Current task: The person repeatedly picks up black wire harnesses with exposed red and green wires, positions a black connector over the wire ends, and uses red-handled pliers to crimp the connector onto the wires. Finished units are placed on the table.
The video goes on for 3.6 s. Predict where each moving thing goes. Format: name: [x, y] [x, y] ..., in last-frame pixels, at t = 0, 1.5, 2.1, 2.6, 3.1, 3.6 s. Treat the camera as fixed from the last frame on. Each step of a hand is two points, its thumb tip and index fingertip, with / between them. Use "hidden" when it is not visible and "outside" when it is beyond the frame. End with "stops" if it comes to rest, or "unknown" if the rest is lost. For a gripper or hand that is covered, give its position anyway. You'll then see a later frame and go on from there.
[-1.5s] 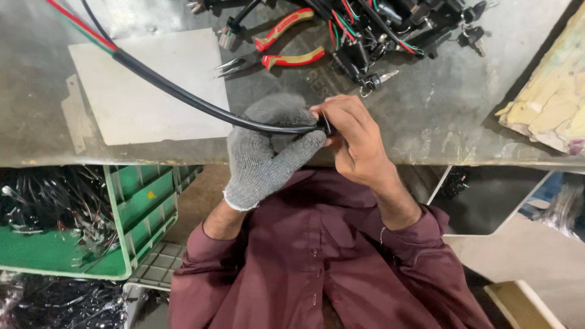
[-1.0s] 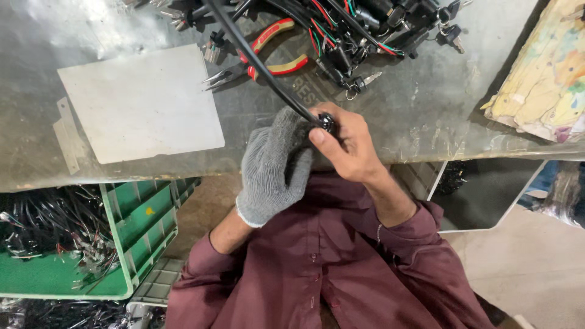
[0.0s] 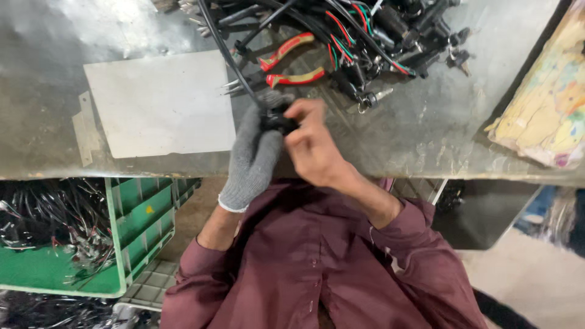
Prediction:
red and yellow handled pliers: [272, 73] [316, 143] [315, 137] [324, 142] [326, 90] [326, 90]
black wire harness with key switch: [272, 117] [287, 141] [292, 125] [297, 144] [32, 72] outside
left hand: [270, 131]/[274, 103] [300, 163]/[270, 111] [276, 143]/[272, 102] [306, 183]/[308, 119] [71, 89]/[26, 48] [312, 106]/[285, 46]
right hand: [288, 134]/[290, 127] [303, 145]/[308, 121] [306, 142]/[318, 124] [293, 139]/[308, 126] [313, 84]/[333, 34] outside

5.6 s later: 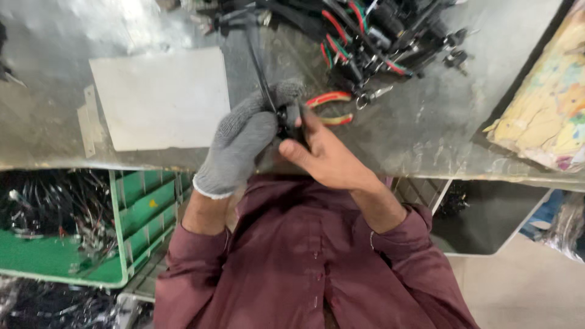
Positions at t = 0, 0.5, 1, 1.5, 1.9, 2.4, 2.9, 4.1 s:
red and yellow handled pliers: [322, 107] [322, 107] [322, 107] [322, 107] [322, 107] [322, 107] [306, 112] [309, 146]
black wire harness with key switch: [282, 119] [287, 130] [300, 126] [313, 125] [317, 133] [295, 135] [248, 123] [282, 148]
left hand: [275, 124]/[285, 102] [295, 140]/[273, 116] [304, 134]/[292, 118] [307, 140]/[307, 113] [315, 158]/[316, 130] [295, 154]/[300, 142] [254, 135]/[259, 125] [298, 162]/[270, 119]
right hand: [293, 129]/[296, 93] [312, 139]/[304, 114] [319, 137]/[318, 115] [314, 141]/[309, 122] [310, 148]/[294, 137] [296, 152]/[299, 132] [301, 132]/[317, 102] [303, 149]/[310, 133]

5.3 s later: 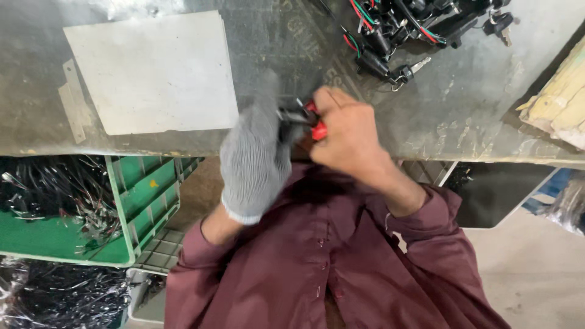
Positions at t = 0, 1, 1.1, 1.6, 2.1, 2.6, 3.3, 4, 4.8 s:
red and yellow handled pliers: [311, 120] [314, 83] stops
black wire harness with key switch: [285, 123] outside outside outside outside hidden hidden hidden hidden
black wire harness with key switch: hidden [467, 75] [358, 134] [291, 134] [425, 201] [308, 113] [316, 132] [317, 140] [251, 96]
left hand: [293, 136]/[270, 91] [350, 143]/[355, 116] [348, 152]/[357, 120] [277, 145]/[282, 122] [376, 203]/[390, 191] [302, 111]/[298, 91] [318, 137]/[308, 110] [328, 165]/[339, 142] [253, 109]/[252, 78]
right hand: [296, 122]/[312, 101] [479, 84]/[408, 102] [355, 177]/[333, 161] [294, 156]/[313, 123] outside/[551, 236] [319, 133]/[306, 106] [328, 135]/[331, 107] [326, 157]/[320, 160] [284, 145]/[299, 70]

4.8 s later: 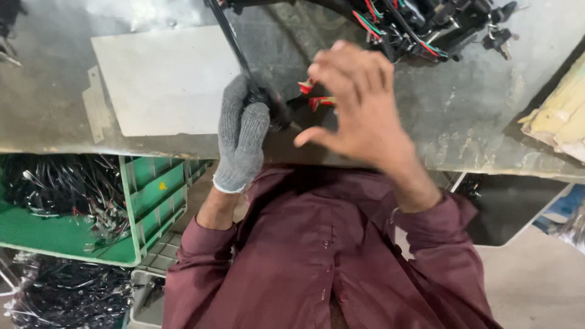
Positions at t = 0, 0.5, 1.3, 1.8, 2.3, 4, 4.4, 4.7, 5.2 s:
red and yellow handled pliers: [311, 96] [371, 118] [328, 131] [333, 132] [337, 131] [364, 88] stops
black wire harness with key switch: [263, 99] [303, 139] [299, 133] [309, 126] [318, 132] [17, 10] stops
black wire harness with key switch: hidden hidden hidden hidden hidden [432, 76] [331, 138] [304, 147] [322, 134]
left hand: [264, 110]/[264, 82] [305, 143]/[316, 119] [311, 150]/[284, 102] [304, 139]/[292, 99] [315, 159]/[312, 108] [393, 111]/[381, 48] [334, 108]/[342, 85] [267, 120]/[282, 76] [278, 106]/[294, 78]
right hand: [292, 144]/[307, 75] [325, 127]/[325, 115] [319, 140]/[329, 120] [322, 121]/[344, 123] [323, 133]/[336, 115] outside [341, 176]/[317, 175] [308, 161]/[318, 143] [318, 137]/[324, 126]

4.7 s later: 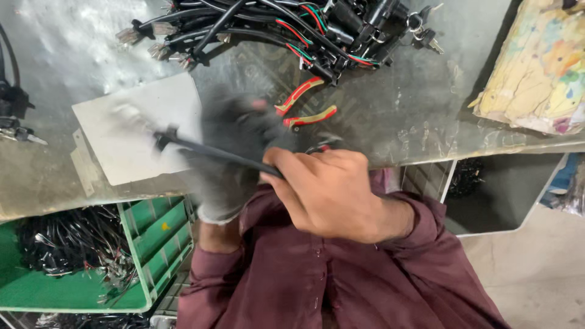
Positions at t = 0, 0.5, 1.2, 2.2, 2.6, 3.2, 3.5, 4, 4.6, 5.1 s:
black wire harness with key switch: [261, 166] [279, 152] [299, 168] [276, 129] [286, 139] [282, 152] [280, 144] [287, 148] [283, 146] [290, 151]
left hand: [220, 150]/[231, 110] [226, 137]/[241, 110] [303, 178]/[299, 157] [266, 142]/[268, 119] [282, 162]/[266, 141] [297, 151]/[279, 138] [292, 145]/[282, 130] [289, 156]/[271, 122] [286, 151]/[277, 130] [290, 159]/[293, 136]
right hand: [266, 178]/[271, 161] [280, 155]/[282, 144] [309, 185]/[311, 145] [278, 154]/[268, 119] [293, 154]/[289, 120] [307, 150]/[297, 130] [304, 150]/[299, 130] [294, 159]/[298, 133] [291, 158]/[295, 135] [299, 157]/[293, 157]

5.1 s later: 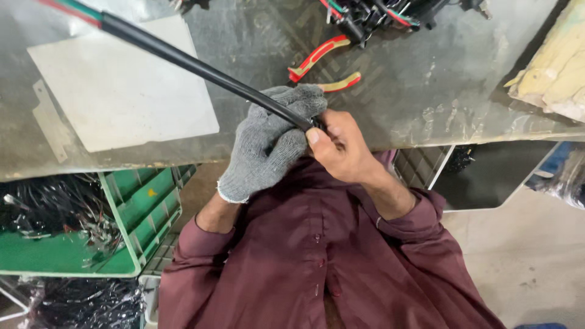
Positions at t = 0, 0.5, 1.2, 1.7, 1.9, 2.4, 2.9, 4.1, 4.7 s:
red and yellow handled pliers: [303, 80] [303, 80] [303, 80] [303, 80] [303, 80] [303, 80] [303, 80] [313, 120] [312, 125]
black wire harness with key switch: [302, 123] [296, 129] [279, 128] [277, 131] [274, 114] [290, 120] [278, 128] [282, 132] [278, 138]
left hand: [303, 134]/[309, 107] [295, 141]/[302, 109] [287, 133]/[271, 117] [284, 131]/[271, 117] [272, 124]/[258, 92] [294, 142]/[299, 108] [292, 138]/[295, 133] [283, 146]/[271, 93] [289, 146]/[261, 104]
right hand: [310, 131]/[302, 130] [301, 138]/[288, 118] [294, 133]/[291, 107] [293, 131]/[288, 107] [285, 123]/[287, 102] [297, 132]/[295, 126] [290, 139]/[281, 125] [293, 120]/[311, 106] [301, 127]/[314, 108]

